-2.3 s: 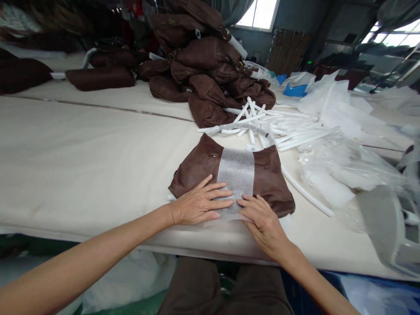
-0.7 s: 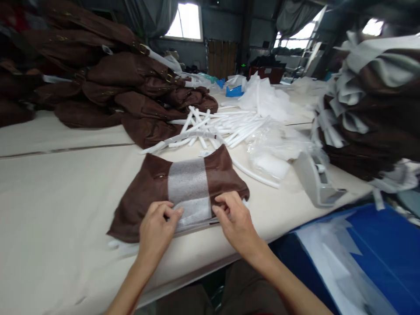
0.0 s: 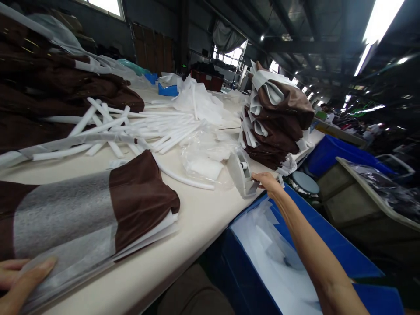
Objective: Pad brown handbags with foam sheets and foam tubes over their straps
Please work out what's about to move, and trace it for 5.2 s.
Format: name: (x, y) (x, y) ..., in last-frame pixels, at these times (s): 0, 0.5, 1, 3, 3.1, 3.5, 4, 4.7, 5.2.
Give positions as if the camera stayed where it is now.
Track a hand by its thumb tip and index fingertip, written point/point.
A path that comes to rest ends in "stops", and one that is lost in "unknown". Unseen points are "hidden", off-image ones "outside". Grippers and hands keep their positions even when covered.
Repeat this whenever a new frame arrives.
brown handbag with foam wrap: hidden hidden (50, 236) hidden hidden hidden (45, 237) (56, 244) (56, 241)
piece of clear tape: hidden (260, 185) (241, 213) (101, 244) stops
piece of clear tape: hidden hidden hidden hidden (251, 178) (258, 180) (240, 212) (23, 272) (28, 268)
right hand: (251, 173)/(252, 179) (262, 185)/(264, 187) (239, 209)/(245, 217) (251, 171)/(253, 173) (250, 170)/(252, 170) (259, 176)/(263, 182) (240, 207)/(247, 216) (56, 261)/(64, 259) (56, 263)/(65, 258)

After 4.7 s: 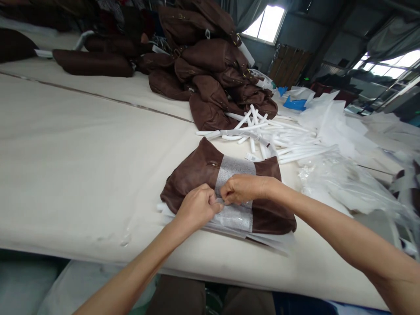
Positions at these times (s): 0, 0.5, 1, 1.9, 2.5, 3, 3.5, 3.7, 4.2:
piece of clear tape: (221, 199) (218, 196) (218, 190) (220, 191) (221, 199) (226, 201) stops
left hand: (218, 206)/(211, 210) (217, 204)/(211, 208) (215, 206)/(214, 194) (226, 218)/(227, 208) (224, 220)/(227, 208) (221, 212)/(222, 207) (213, 195)/(215, 196) (215, 194)/(219, 194) (211, 228)/(218, 203)
right hand: (229, 204)/(233, 206) (226, 203)/(229, 203) (225, 203)/(230, 202) (222, 209)/(229, 201) (222, 209)/(225, 200) (239, 187)/(236, 184) (218, 246)/(219, 207) (224, 252)/(220, 211) (260, 241)/(255, 208)

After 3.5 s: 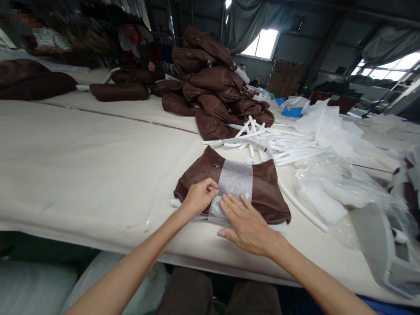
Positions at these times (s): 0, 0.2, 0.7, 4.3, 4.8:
left hand: (216, 191)/(218, 191) (218, 189)/(221, 190) (215, 216)/(220, 197) (206, 148)/(206, 147) (215, 131)/(202, 130)
right hand: (221, 231)/(221, 200) (226, 234)/(223, 203) (255, 226)/(251, 200) (265, 187)/(257, 185) unknown

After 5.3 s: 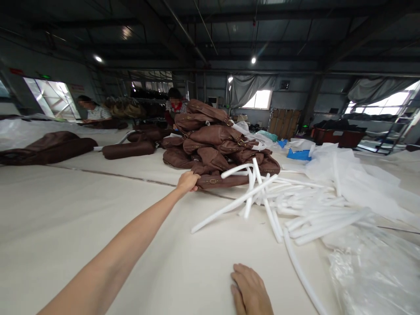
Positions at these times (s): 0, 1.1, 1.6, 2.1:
brown handbag: (220, 180) hidden hidden outside
right hand: (238, 286)/(231, 277) (196, 309)/(182, 289) (237, 242)/(236, 241) outside

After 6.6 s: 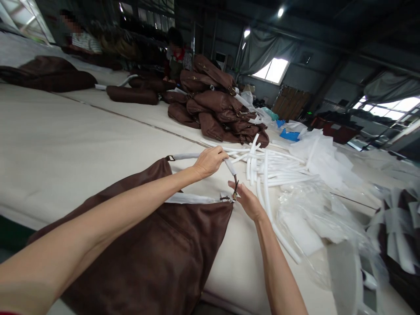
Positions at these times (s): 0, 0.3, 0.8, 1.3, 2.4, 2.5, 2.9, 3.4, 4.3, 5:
brown handbag: (144, 245) (146, 245) (148, 243) (149, 241) (148, 246) (145, 249) (136, 245) (129, 205) (159, 189) (169, 181)
left hand: (223, 158)/(227, 158) (218, 155)/(224, 155) (218, 156)/(226, 155) (216, 180)/(217, 183) (243, 204)/(238, 203) (260, 245)/(257, 241) (175, 302)/(206, 266) (142, 241)/(175, 232) (233, 222)/(231, 226) (228, 224)/(231, 219)
right hand: (242, 183)/(230, 185) (232, 208)/(230, 206) (224, 196)/(222, 197) (243, 180)/(226, 188) unknown

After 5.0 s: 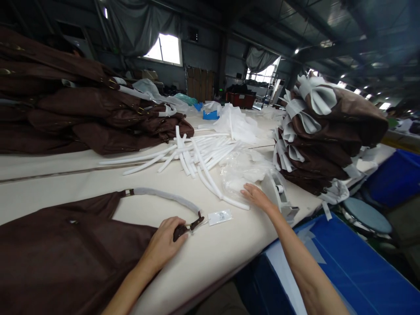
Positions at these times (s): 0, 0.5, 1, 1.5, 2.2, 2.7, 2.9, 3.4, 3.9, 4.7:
brown handbag: (59, 258) (19, 298) outside outside outside outside outside outside outside outside
small white foam sheet: hidden (244, 188) (237, 199) (206, 250) (186, 235) (184, 230) (182, 232) (178, 225) (184, 228) (180, 228)
left hand: (184, 234)/(186, 227) (181, 238)/(185, 231) (179, 233)/(179, 229) (165, 228)/(166, 225) (170, 237)/(167, 223) (172, 235)/(169, 232) (172, 235)/(169, 232) (173, 241)/(170, 217) (177, 238)/(172, 230) (177, 243)/(176, 237)
right hand: (241, 192)/(242, 192) (251, 190)/(249, 193) (247, 195)/(246, 195) (212, 231)/(211, 238) (182, 215)/(184, 216) (190, 230)/(189, 226) (184, 239)/(184, 238) (182, 229)/(184, 218) (203, 238)/(208, 211) (188, 223)/(191, 222)

